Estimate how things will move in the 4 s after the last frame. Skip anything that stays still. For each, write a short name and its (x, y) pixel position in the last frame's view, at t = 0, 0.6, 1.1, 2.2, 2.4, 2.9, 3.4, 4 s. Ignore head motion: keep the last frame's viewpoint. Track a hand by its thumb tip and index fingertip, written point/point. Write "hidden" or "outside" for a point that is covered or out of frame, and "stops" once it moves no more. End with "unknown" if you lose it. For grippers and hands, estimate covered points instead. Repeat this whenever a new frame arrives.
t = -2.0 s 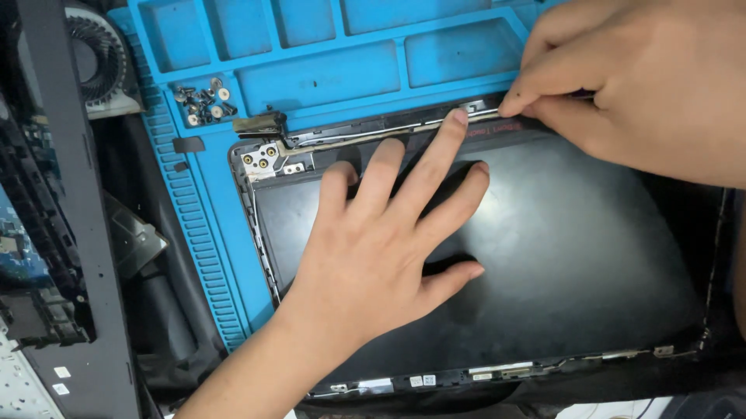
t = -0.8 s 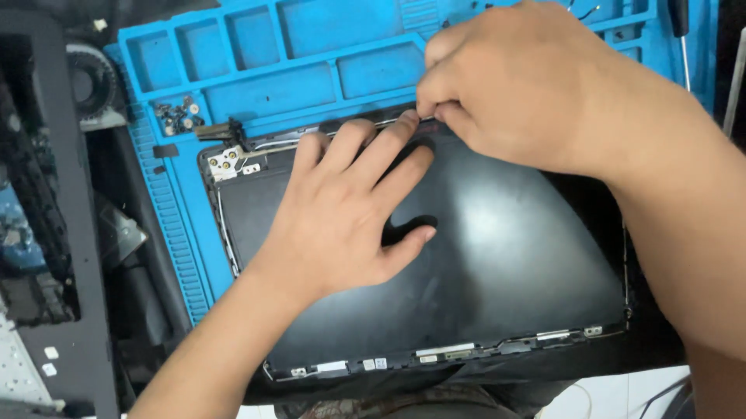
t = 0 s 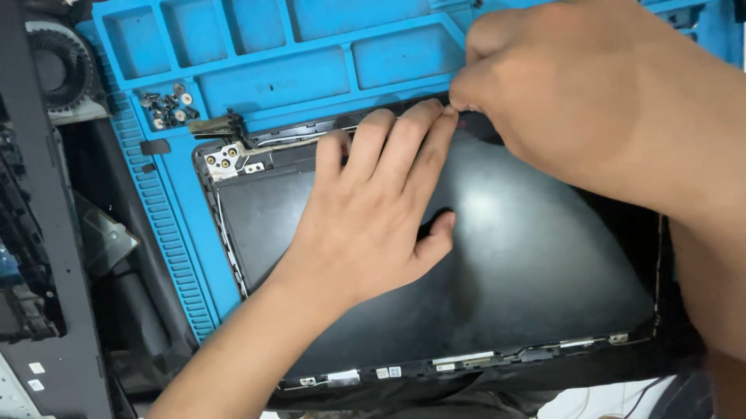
thin white and black antenna wires: (452, 109) (463, 109) (462, 110) (462, 116) (453, 117) (478, 102) (492, 104) (512, 107)
left hand: (448, 221)/(444, 112) (474, 230)/(454, 113) (464, 221)/(447, 112) (460, 211)/(448, 112) (460, 199)/(443, 114) (451, 199)/(455, 113) (458, 213)/(460, 112) (462, 215)/(462, 110)
right hand: (497, 115)/(486, 108) (490, 105)/(500, 94) (482, 113)/(493, 94) (485, 110)/(508, 96) (505, 128)/(514, 104) (495, 94)/(504, 95) (561, 68)/(544, 68) (578, 112)/(553, 96)

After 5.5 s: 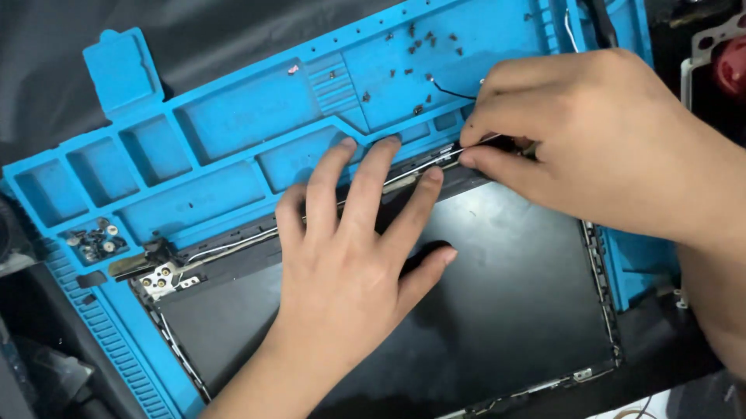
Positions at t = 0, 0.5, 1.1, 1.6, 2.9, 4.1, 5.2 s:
thin white and black antenna wires: (451, 154) (442, 165) (440, 162) (467, 160) (495, 158) (489, 156) (499, 139)
left hand: (445, 255)/(433, 178) (446, 257)/(430, 176) (442, 249)/(425, 171) (459, 257)/(450, 170) (491, 276)/(468, 164) (512, 260)/(479, 156) (507, 275)/(481, 166)
right hand: (481, 167)/(486, 144) (478, 162)/(463, 153) (498, 173)/(473, 158) (524, 156)/(508, 151) (563, 151)/(553, 148) (540, 156)/(520, 153) (513, 120)/(530, 96)

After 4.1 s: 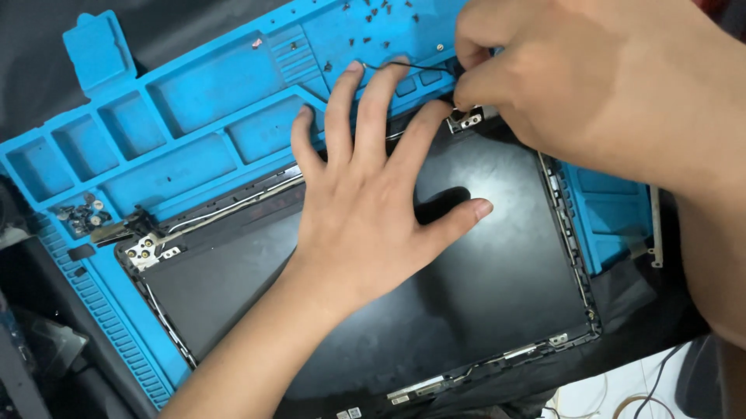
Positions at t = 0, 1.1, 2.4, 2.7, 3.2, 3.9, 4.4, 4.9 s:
thin white and black antenna wires: (453, 107) (462, 91) (473, 93) (472, 90) (475, 86) (482, 95) (477, 97) (478, 87)
left hand: (483, 209)/(444, 108) (481, 224)/(447, 118) (482, 231)/(453, 121) (479, 230)/(454, 115) (475, 227)/(445, 111) (481, 219)/(455, 122) (488, 233)/(454, 123) (481, 224)/(454, 118)
right hand: (501, 102)/(482, 102) (474, 70)/(489, 47) (482, 51)/(503, 43) (478, 44)/(493, 47) (496, 53)/(512, 34) (492, 62)/(513, 45) (485, 61)/(500, 53) (490, 49)/(511, 50)

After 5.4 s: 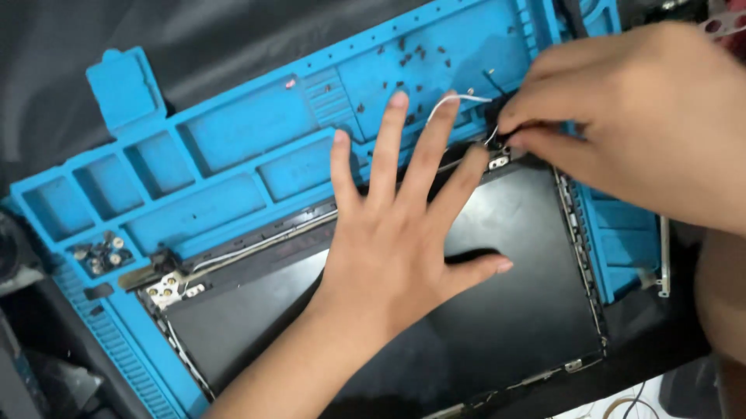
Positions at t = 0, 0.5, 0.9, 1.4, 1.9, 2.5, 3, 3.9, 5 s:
thin white and black antenna wires: (493, 133) (497, 125) (503, 126) (502, 122) (505, 124) stops
left hand: (504, 265)/(478, 152) (506, 258)/(479, 143) (507, 257)/(484, 140) (505, 255)/(487, 137) (509, 259)/(495, 140) (512, 259)/(498, 142) (511, 260)/(505, 145) (509, 262)/(504, 143) (510, 264)/(511, 142)
right hand: (523, 143)/(518, 116) (535, 146)/(513, 140) (540, 131)/(516, 131) (540, 135)/(520, 133) (545, 131)/(520, 128) (550, 128)/(525, 128) (556, 138)/(523, 135) (544, 139)/(531, 122) (547, 131)/(523, 132)

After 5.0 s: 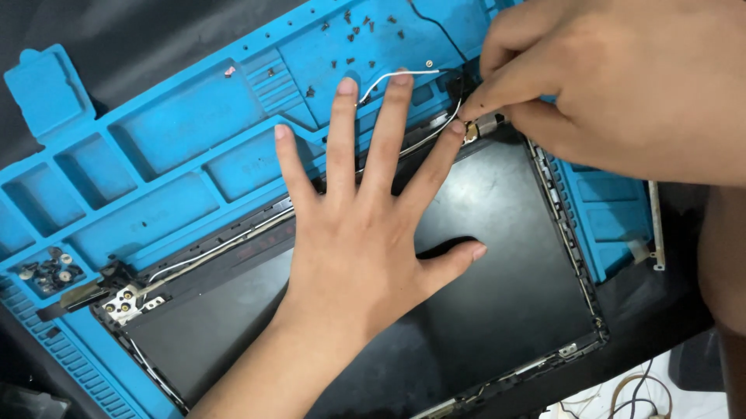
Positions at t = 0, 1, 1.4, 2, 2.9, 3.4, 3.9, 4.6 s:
thin white and black antenna wires: (458, 105) (456, 104) (457, 104) (455, 106) (456, 101) (459, 102) (448, 91) (457, 105)
left hand: (476, 252)/(460, 125) (476, 249)/(454, 123) (476, 250)/(467, 131) (477, 252)/(460, 127) (471, 241)/(442, 124) (484, 241)/(446, 127) stops
right hand: (500, 110)/(476, 113) (505, 103)/(478, 105) (506, 105)/(482, 103) (500, 106)/(476, 105) (504, 98)/(477, 99) (499, 100)/(475, 100) (489, 105)/(471, 100) (478, 94)/(448, 32)

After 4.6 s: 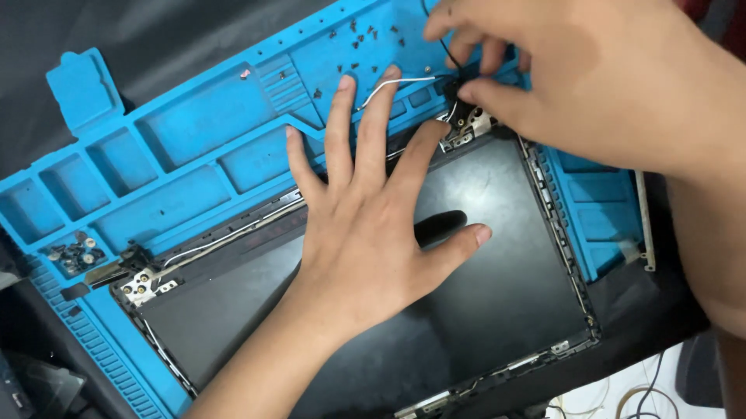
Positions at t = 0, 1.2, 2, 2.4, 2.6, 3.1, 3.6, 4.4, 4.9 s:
left hand: (481, 236)/(438, 125) (474, 225)/(441, 121) (466, 230)/(436, 141) (466, 231)/(438, 143) (466, 231)/(438, 140) (467, 232)/(430, 145) (465, 229)/(433, 144) (452, 224)/(411, 163) (449, 222)/(410, 162)
right hand: (472, 97)/(443, 41) (450, 91)/(423, 27) (464, 110)/(421, 49) (463, 107)/(430, 49) (468, 102)/(434, 54) (463, 112)/(436, 56) (458, 107)/(436, 48) (454, 112)/(425, 63) (453, 114)/(426, 64)

